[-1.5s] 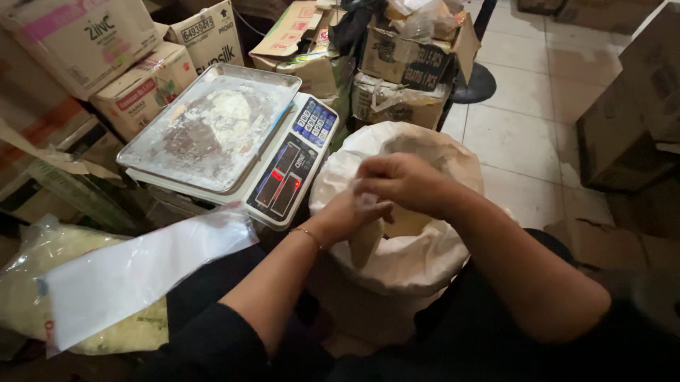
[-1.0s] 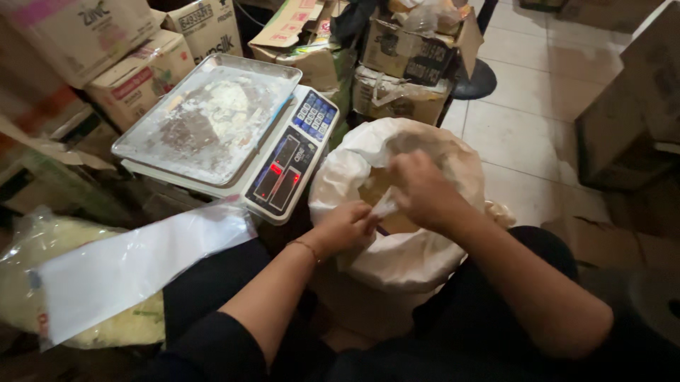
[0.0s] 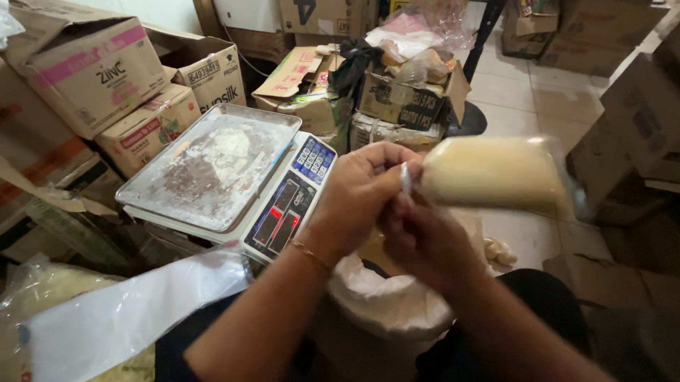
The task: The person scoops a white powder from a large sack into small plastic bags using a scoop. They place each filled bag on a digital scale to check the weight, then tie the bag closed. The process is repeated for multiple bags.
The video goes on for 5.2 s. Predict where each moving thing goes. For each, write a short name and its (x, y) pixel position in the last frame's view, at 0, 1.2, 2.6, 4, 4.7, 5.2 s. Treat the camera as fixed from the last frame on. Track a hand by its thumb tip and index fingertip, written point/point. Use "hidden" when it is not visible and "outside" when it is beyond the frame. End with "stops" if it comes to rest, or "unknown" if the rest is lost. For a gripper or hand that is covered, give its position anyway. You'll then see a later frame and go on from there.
small plastic bag of powder: (492, 175) (369, 251) (384, 263) (386, 274) (390, 274) (390, 269)
left hand: (410, 168)/(414, 172) (364, 243)/(360, 244) (384, 249)/(376, 240) (382, 267)/(376, 262) (387, 264)/(387, 261) (385, 253)/(389, 250)
right hand: (394, 202)/(392, 210) (371, 248)/(373, 235) (386, 253)/(387, 252) (385, 256)/(390, 268) (397, 250)/(397, 261) (387, 241)/(385, 248)

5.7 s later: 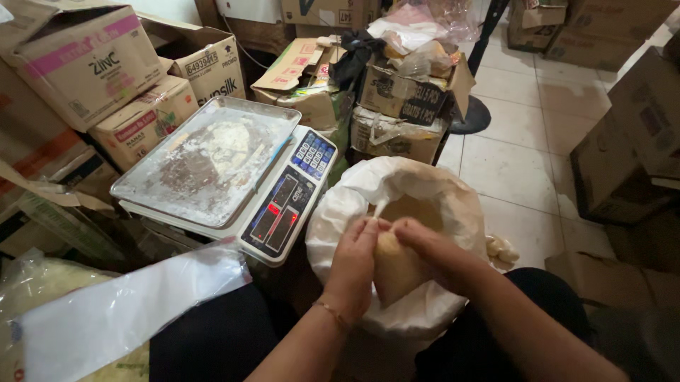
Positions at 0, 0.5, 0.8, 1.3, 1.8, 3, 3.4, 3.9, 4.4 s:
small plastic bag of powder: (396, 267) (517, 203) (510, 225) hidden hidden hidden hidden hidden hidden
small clear plastic bag: hidden hidden hidden hidden hidden hidden (217, 272) (320, 211) (402, 240)
left hand: (371, 223)/(386, 226) (383, 275)/(390, 272) (376, 287)/(381, 283) (364, 289)/(369, 285) (365, 295)/(371, 290) (353, 283)/(369, 280) (334, 267)/(352, 264) (226, 213)/(295, 202) (323, 227)/(342, 238)
right hand: (396, 236)/(393, 238) (528, 201)/(514, 208) (518, 219)/(515, 228) (501, 232)/(499, 235) (434, 220)/(441, 226) (206, 291)/(215, 284) (237, 250)/(247, 249) (397, 207)/(398, 209) (432, 203)/(433, 204)

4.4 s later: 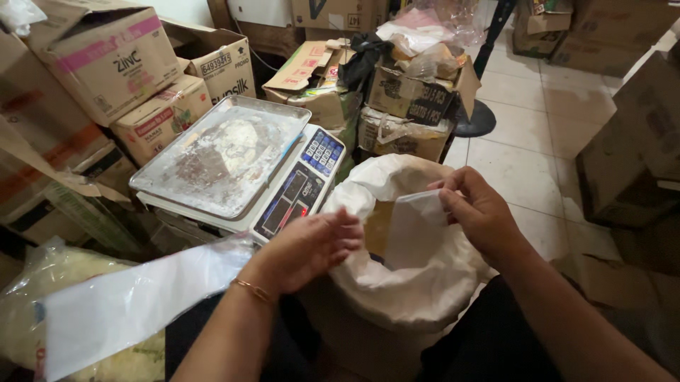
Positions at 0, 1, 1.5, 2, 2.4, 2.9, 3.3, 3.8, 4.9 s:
small clear plastic bag: (414, 228) (398, 220) (372, 239) (382, 242) (389, 251) (390, 255) (390, 245) (380, 254) (374, 274)
left hand: (341, 212)/(357, 225) (368, 237)/(373, 235) (379, 218)/(368, 227) (380, 222)/(373, 228) (387, 230)/(387, 230) (391, 231)/(387, 238) (391, 239)/(392, 249) (374, 239)/(365, 243) (338, 269)/(355, 253)
right hand: (445, 193)/(446, 194) (452, 182)/(453, 182) (371, 247)/(377, 233) (382, 246)/(393, 227) (394, 242)/(387, 224) (398, 243)/(390, 229) (405, 241)/(405, 230) (398, 261)/(373, 248) (403, 255)/(401, 250)

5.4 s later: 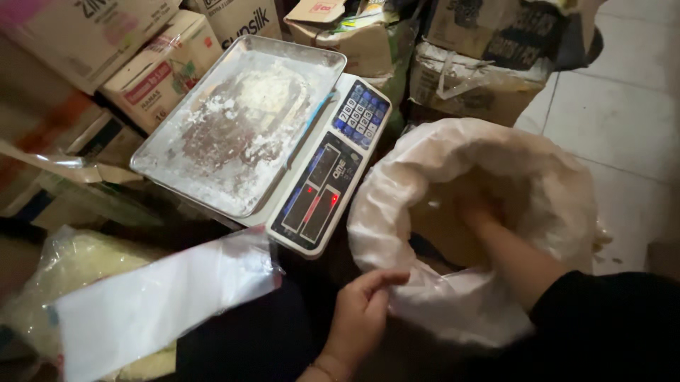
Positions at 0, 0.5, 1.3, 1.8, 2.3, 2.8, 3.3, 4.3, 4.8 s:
small clear plastic bag: (423, 301) (421, 294) (421, 292) (420, 287) (420, 283) (412, 273) (418, 277) (451, 234) (457, 252)
clear plastic scoop: hidden hidden hidden hidden hidden hidden (438, 215) (558, 209) (572, 207)
left hand: (386, 289)/(405, 276) (386, 287)/(405, 276) (390, 282)/(407, 272) (391, 277)/(406, 269) (389, 275)/(405, 265) (382, 265)/(397, 255) (386, 260)/(401, 254) (450, 198)/(452, 190) (478, 206)/(476, 190)
right hand: (463, 210)/(464, 201) (441, 200)/(441, 189) (396, 191)/(387, 179) (421, 186)/(418, 170) (455, 209)/(453, 194) (412, 207)/(406, 192) (424, 212)/(418, 191) (621, 256)/(632, 188) (617, 240)/(633, 153)

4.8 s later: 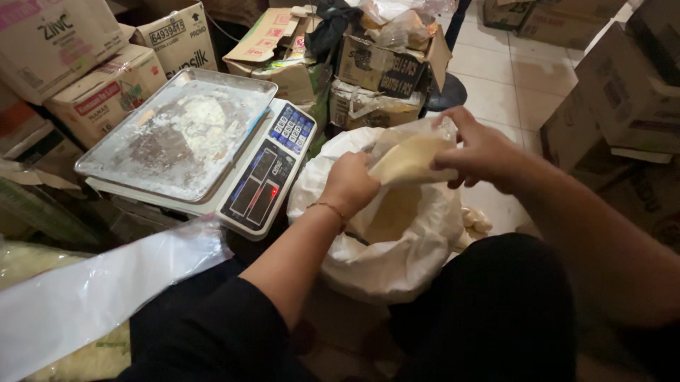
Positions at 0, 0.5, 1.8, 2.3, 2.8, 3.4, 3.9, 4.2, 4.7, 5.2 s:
small clear plastic bag: (364, 212) (366, 213) (367, 156) (351, 179) (423, 233) (413, 235) (408, 184) (367, 189) (159, 121) (185, 142)
left hand: (373, 175)/(372, 166) (373, 168)/(376, 157) (319, 182)/(322, 180) (338, 137)/(364, 135) (392, 182)/(412, 192) (405, 190)/(418, 197) (409, 223)/(413, 194) (370, 220)/(373, 196) (342, 244)/(342, 241) (338, 240)/(338, 240)
right hand: (434, 163)/(440, 122) (425, 151)/(433, 102) (357, 114)/(373, 133) (354, 98)/(355, 116) (383, 170)/(380, 173) (405, 155)/(404, 169) (417, 133)/(432, 151) (354, 143)/(376, 146) (162, 70)/(179, 92) (218, 119)/(223, 135)

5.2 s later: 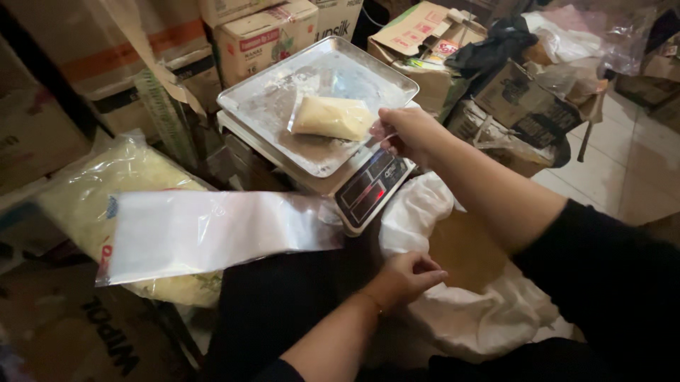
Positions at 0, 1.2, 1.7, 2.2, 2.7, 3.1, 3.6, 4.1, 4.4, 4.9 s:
small clear plastic bag: (333, 118) (350, 127) (350, 127) (343, 124) (336, 123) (335, 122) (342, 124) stops
left hand: (445, 276)/(438, 272) (434, 268)/(431, 268) (432, 263)/(428, 262) (432, 263)/(427, 263) (431, 263)/(429, 263) (431, 262)/(425, 263) (433, 269)/(428, 268) (435, 267)/(432, 267) (433, 262)/(431, 262) (433, 261)/(429, 260)
right hand: (380, 109)/(375, 127) (437, 279)/(445, 278) (441, 167)/(436, 161) (409, 128)/(405, 127) (378, 128)/(374, 119) (376, 119)/(375, 117) (464, 160)/(475, 167) (502, 228)/(496, 227) (502, 211)/(502, 212) (414, 132)/(413, 134)

